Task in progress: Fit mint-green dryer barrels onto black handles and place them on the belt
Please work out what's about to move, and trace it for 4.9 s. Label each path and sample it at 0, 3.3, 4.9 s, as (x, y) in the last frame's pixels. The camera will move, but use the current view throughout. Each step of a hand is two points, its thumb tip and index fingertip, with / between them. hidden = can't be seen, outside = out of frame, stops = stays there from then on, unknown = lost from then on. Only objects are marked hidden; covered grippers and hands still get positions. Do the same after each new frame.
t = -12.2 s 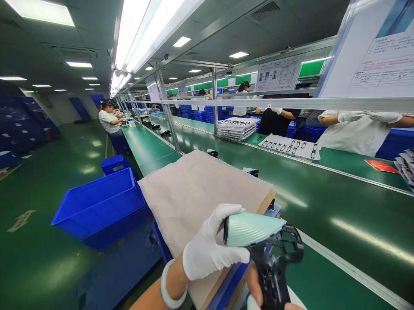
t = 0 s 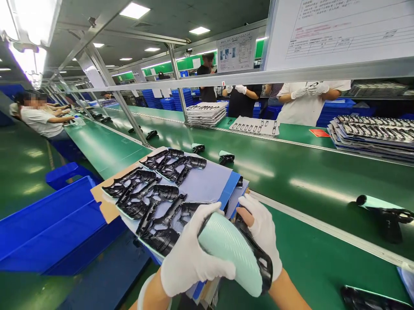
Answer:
mint-green and black dryer housing: (236, 252) (235, 171) (235, 171)
mint-green and black dryer half shell: (186, 215) (185, 210) (215, 220)
mint-green and black dryer half shell: hidden (210, 225) (216, 207)
left hand: (239, 273)/(218, 205) (181, 204)/(193, 188) (203, 232)/(200, 195)
right hand: (239, 212)/(233, 211) (227, 227)/(226, 210) unknown

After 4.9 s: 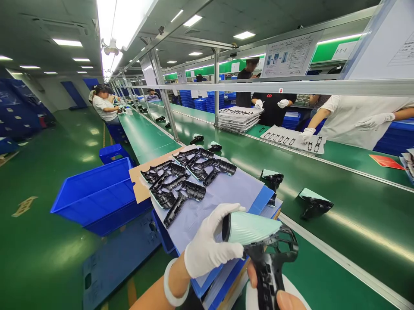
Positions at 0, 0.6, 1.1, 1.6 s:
mint-green and black dryer half shell: (260, 244) (264, 257) stops
mint-green and black dryer half shell: (260, 228) (266, 241) stops
left hand: (245, 253)/(239, 208) (241, 229)/(243, 215) (246, 235)/(246, 216) (251, 245)/(244, 215)

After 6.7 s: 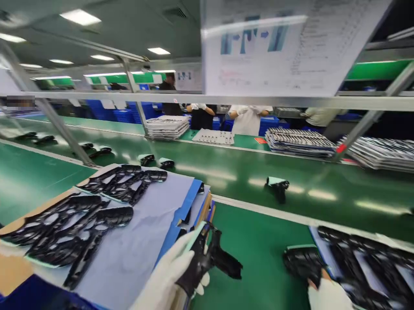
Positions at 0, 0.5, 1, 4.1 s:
mint-green and black dryer half shell: (206, 257) (171, 238) (135, 234) (186, 265)
mint-green and black dryer half shell: (305, 263) (256, 225) (165, 249) (194, 250)
left hand: (195, 249)/(205, 234) (159, 237)/(168, 223) (128, 230)/(151, 213) (191, 286)/(179, 215)
right hand: (312, 272)/(314, 269) (249, 246)/(261, 229) (184, 248)/(182, 225) unknown

